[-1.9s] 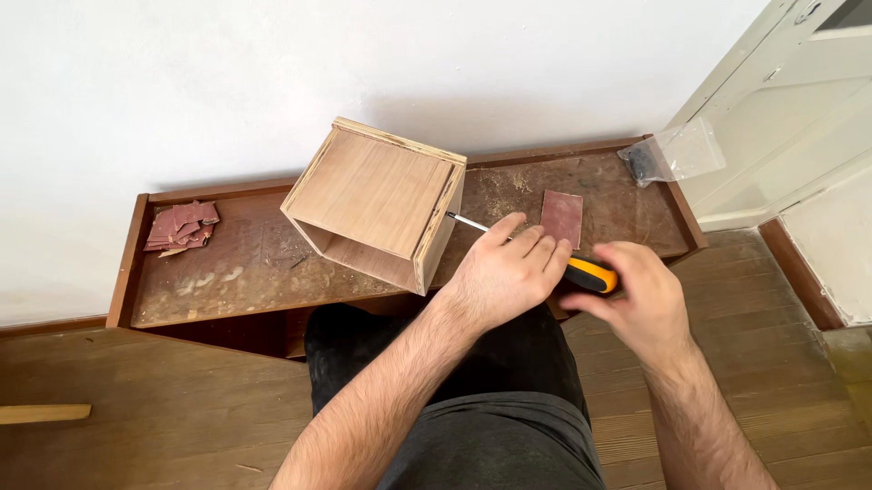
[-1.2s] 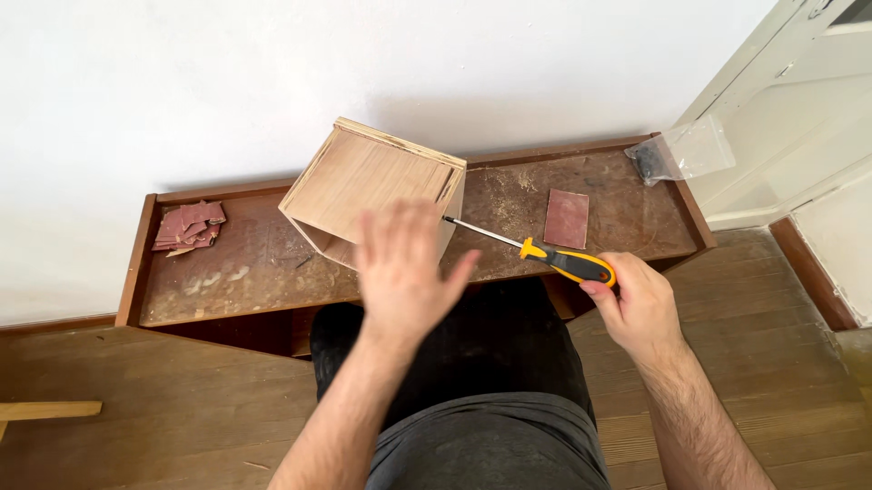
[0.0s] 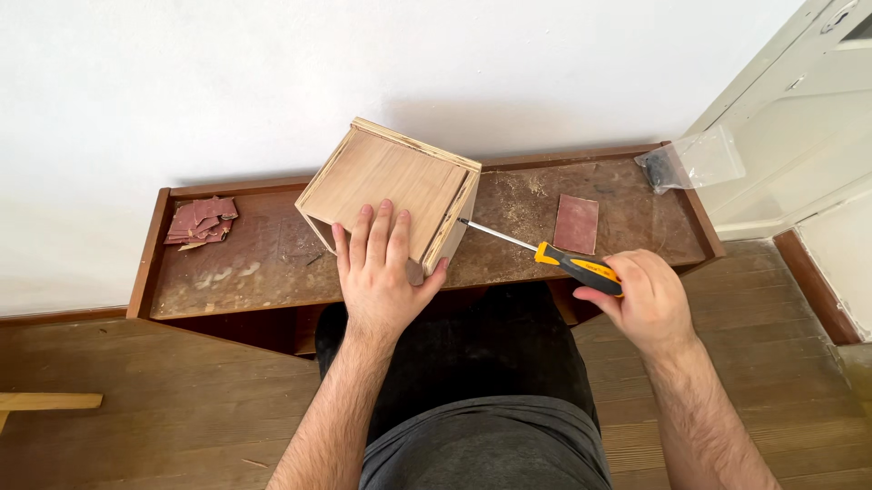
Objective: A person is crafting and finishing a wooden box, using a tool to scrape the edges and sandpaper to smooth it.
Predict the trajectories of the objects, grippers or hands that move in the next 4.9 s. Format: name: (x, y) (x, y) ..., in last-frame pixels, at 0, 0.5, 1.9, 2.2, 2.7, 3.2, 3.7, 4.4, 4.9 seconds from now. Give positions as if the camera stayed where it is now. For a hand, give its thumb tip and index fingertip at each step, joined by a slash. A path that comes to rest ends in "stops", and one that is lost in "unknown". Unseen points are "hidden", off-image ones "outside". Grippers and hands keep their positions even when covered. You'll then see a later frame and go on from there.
right hand: (578, 288)/(606, 263) (619, 246)/(602, 295) (599, 279)/(601, 253) (591, 252)/(560, 280) (575, 280)/(581, 250) (570, 280)/(574, 270) (570, 266)/(553, 267) (565, 261)/(568, 256) (565, 252)/(550, 269)

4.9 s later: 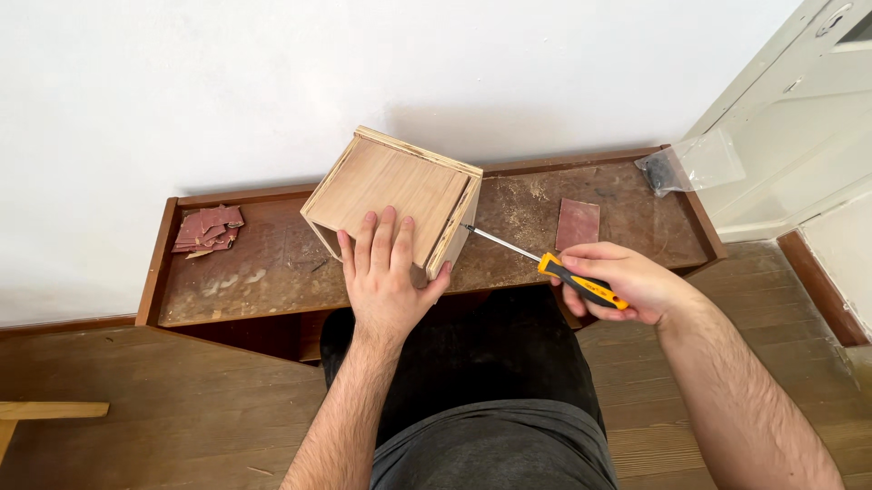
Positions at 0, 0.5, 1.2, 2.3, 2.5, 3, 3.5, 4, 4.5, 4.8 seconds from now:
left hand: (445, 261)/(410, 219) (446, 260)/(410, 219) (446, 262)/(409, 220) (438, 269)/(427, 258) (437, 265)/(431, 251) stops
right hand: (566, 257)/(552, 274) (558, 276)/(554, 280) (557, 277)/(549, 289) (570, 276)/(554, 297) (562, 298)/(564, 285) (568, 279)/(546, 292) (568, 276)/(545, 293) (559, 292)/(565, 270) (566, 285)/(563, 270) (561, 288)/(558, 265)

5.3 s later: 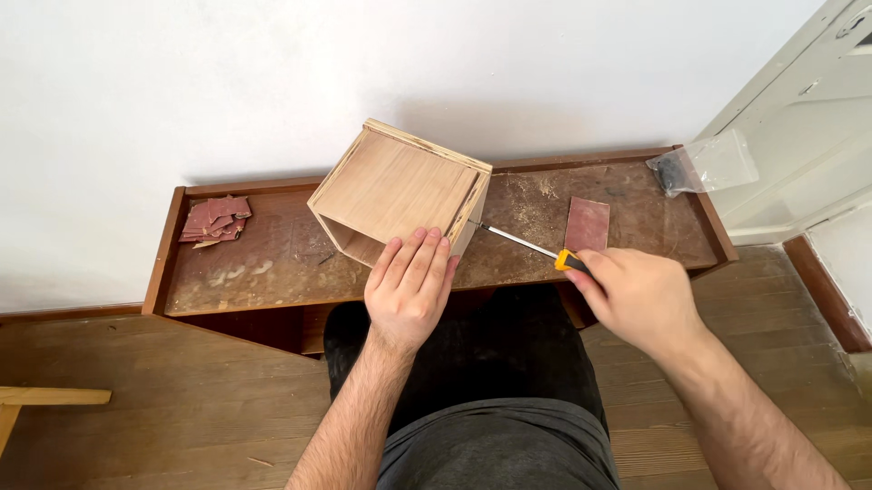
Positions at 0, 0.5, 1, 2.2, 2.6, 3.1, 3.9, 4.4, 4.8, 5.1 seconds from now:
yellow and black screwdriver: (565, 260) (568, 258) (568, 258) (579, 261) (581, 258) (579, 262) (571, 259) (576, 262) (586, 260) (626, 271)
small dark screw: (478, 223) (476, 223) (480, 224) (476, 224) (477, 224) (476, 226) (476, 227) (475, 226) (479, 225) (480, 247)
left hand: (454, 254)/(450, 240) (520, 255)/(521, 240) (549, 253)/(552, 246) (587, 263)/(598, 255) (590, 250)/(592, 256) (594, 256)/(600, 262) (575, 268)/(581, 267) (534, 283)/(484, 218) (544, 291)/(492, 219) (531, 296)/(501, 241)
right hand: (576, 275)/(577, 259) (576, 268)/(583, 250) (612, 260)/(596, 268) (605, 288)/(626, 267) (632, 269)/(631, 283) (626, 288)/(625, 276) (620, 291)/(618, 272) (618, 293)/(631, 279) (630, 294)/(647, 280) (676, 306)/(701, 285)

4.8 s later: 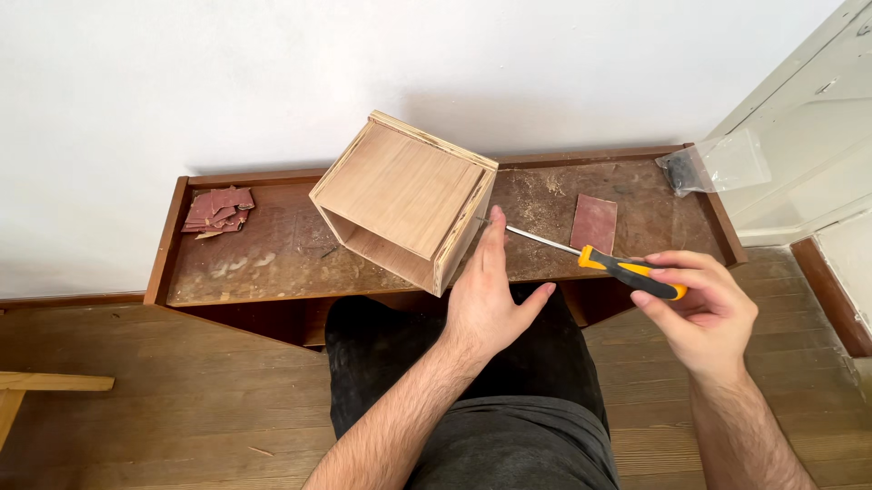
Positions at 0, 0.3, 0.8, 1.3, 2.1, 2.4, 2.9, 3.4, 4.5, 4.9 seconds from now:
plywood box: (405, 200) (405, 200) (405, 200) (405, 200) (405, 200) (405, 200) (406, 197) (405, 198) (414, 207) (426, 210)
yellow and black screwdriver: (591, 259) (632, 271) (667, 272) (647, 274) (598, 284) (576, 300) (597, 272) (597, 277) (595, 268) (549, 225)
small dark screw: (484, 220) (486, 243) (389, 253) (325, 260) (332, 251) stops
left hand: (548, 288)/(497, 215) (535, 293)/(506, 237) (315, 260)/(319, 253) (331, 263)/(332, 246) (516, 270)/(503, 276) (508, 253)/(507, 264) (404, 251)/(408, 215) (402, 235)/(413, 224) (452, 294)/(438, 300) (464, 292)/(449, 285)
right hand: (636, 294)/(653, 279) (682, 307)/(709, 286) (720, 306)/(751, 284) (699, 304)/(723, 283) (651, 308)/(668, 278) (619, 309)/(597, 313) (627, 288)/(614, 298) (627, 291)/(610, 299) (621, 289)/(604, 284) (572, 246)/(550, 243)

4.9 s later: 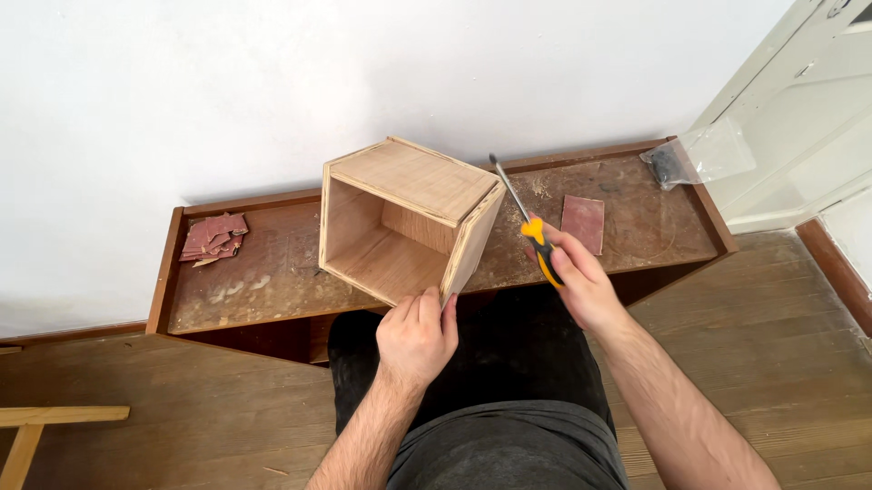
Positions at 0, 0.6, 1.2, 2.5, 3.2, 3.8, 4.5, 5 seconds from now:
plywood box: (409, 222) (413, 234) (426, 206) (413, 214) stops
yellow and black screwdriver: (531, 227) (539, 225) (534, 228) (529, 221) (580, 281) (561, 279) (573, 285) (559, 287)
left hand: (453, 300)/(437, 294) (472, 292)/(462, 280) (485, 256)/(470, 256) (486, 241)/(468, 246) (457, 277)/(422, 242) (457, 277)/(425, 240) (575, 285)/(580, 268) (535, 305)/(501, 236)
right hand: (556, 247)/(535, 245) (543, 240)/(519, 245) (536, 241)/(514, 245) (525, 235)/(510, 239) (598, 297)/(604, 278) (580, 285)/(580, 278) (580, 318)/(597, 274) (608, 282)/(613, 322)

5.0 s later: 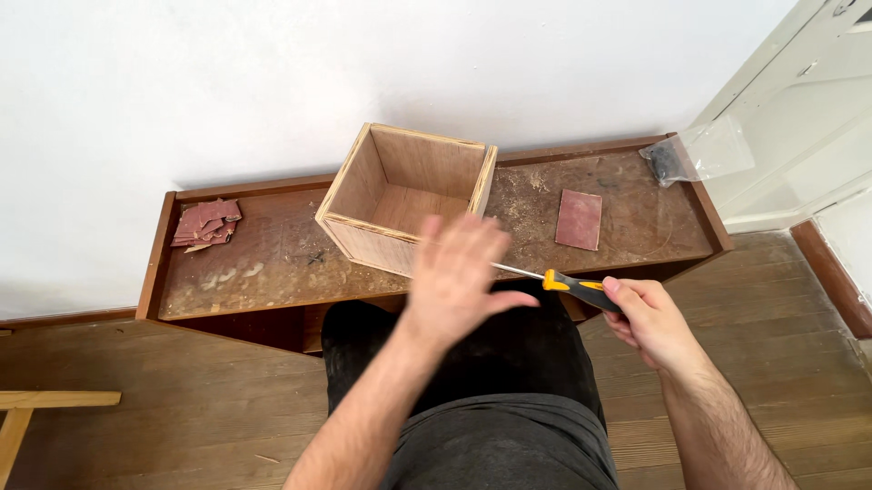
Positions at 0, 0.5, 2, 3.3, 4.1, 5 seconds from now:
left hand: (535, 299)/(503, 228) (470, 271)/(422, 235) (559, 299)/(570, 288) (467, 269)/(423, 232) (569, 301)/(577, 290) (463, 274)/(419, 231)
right hand: (607, 277)/(611, 317) (599, 299)/(622, 277) (612, 303)/(599, 332) (594, 318)/(616, 289) (625, 295)/(602, 334) (614, 325)/(624, 301)

